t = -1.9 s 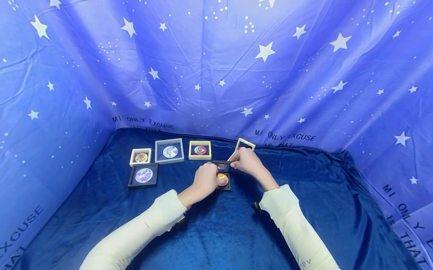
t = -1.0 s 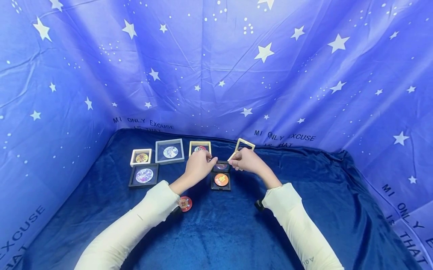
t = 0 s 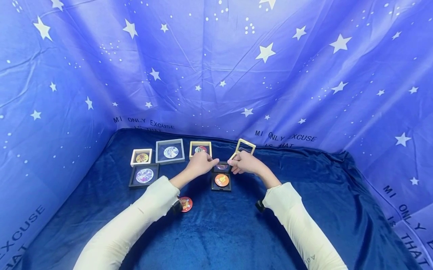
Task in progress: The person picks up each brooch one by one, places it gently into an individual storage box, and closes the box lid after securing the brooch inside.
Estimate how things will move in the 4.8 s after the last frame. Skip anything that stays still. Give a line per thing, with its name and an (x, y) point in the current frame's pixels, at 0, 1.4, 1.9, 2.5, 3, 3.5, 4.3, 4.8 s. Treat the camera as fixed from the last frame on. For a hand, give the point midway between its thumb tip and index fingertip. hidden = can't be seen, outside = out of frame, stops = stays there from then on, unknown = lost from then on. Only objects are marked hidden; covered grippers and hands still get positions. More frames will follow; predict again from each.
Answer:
left hand: (221, 166) (219, 167) (221, 170) (223, 173) (223, 179) (223, 181) (223, 183) (224, 185)
right hand: (234, 165) (234, 166) (234, 169) (233, 175) (232, 180) (231, 183) stops

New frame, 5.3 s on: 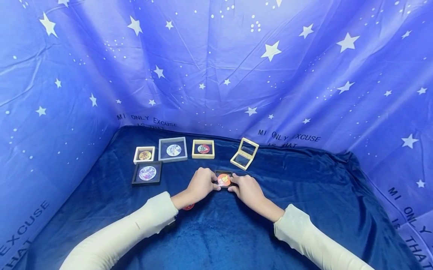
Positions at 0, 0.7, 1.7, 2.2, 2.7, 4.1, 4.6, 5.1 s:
left hand: (226, 186) (226, 186) (221, 176) (222, 177) (222, 177) (220, 181) stops
right hand: (234, 184) (234, 185) (234, 186) (243, 163) (263, 141) (263, 146) stops

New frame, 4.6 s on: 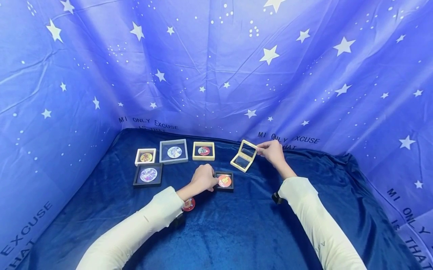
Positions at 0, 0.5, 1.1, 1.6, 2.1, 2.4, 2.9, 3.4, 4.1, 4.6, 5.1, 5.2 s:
small black display box with orange brooch: (225, 181) (225, 181) (218, 176) (204, 170) (189, 170) (183, 171) (179, 173) stops
pale yellow hinged display box: (244, 155) (245, 156) (244, 156) (244, 156) (244, 155) (244, 156) (244, 156) (244, 155) (237, 153) (232, 156) (229, 165) (229, 167)
left hand: (220, 183) (221, 183) (213, 176) (201, 170) (186, 168) (180, 170) (175, 172) (173, 172) (173, 170) (183, 165) (194, 170) (196, 172)
right hand: (263, 148) (263, 148) (263, 148) (263, 148) (263, 148) (262, 148) (263, 148) (262, 146) (254, 143) (249, 146) (245, 154) (244, 155)

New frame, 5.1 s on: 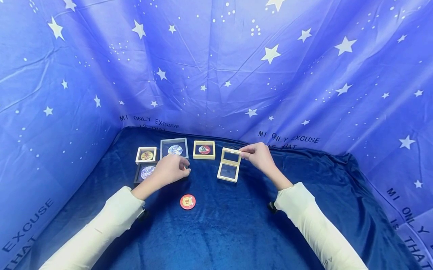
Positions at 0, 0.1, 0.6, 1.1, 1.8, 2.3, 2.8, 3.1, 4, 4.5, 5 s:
round red and gold brooch: (187, 202) (187, 202) (187, 202) (187, 202) (188, 201) (189, 200) (189, 200) (189, 200) (192, 193) (194, 184) (198, 175)
left hand: (194, 169) (196, 171) (202, 188) (197, 201) (195, 205) (194, 205) (194, 204) (194, 204) (198, 197) (201, 187) (206, 179)
right hand: (245, 153) (245, 154) (243, 159) stops

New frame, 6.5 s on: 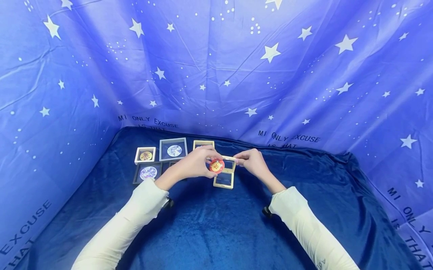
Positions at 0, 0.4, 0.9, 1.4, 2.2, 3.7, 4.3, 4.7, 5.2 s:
round red and gold brooch: (216, 166) (220, 166) (222, 169) (224, 173) (224, 175) stops
left hand: (226, 169) (229, 170) (232, 171) (234, 175) (233, 178) (232, 180) stops

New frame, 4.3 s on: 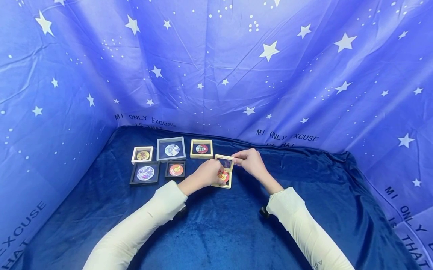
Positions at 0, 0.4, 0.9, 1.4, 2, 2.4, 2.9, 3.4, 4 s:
left hand: (229, 182) (229, 182) (230, 182) (230, 180) (230, 157) (225, 153) (225, 157) stops

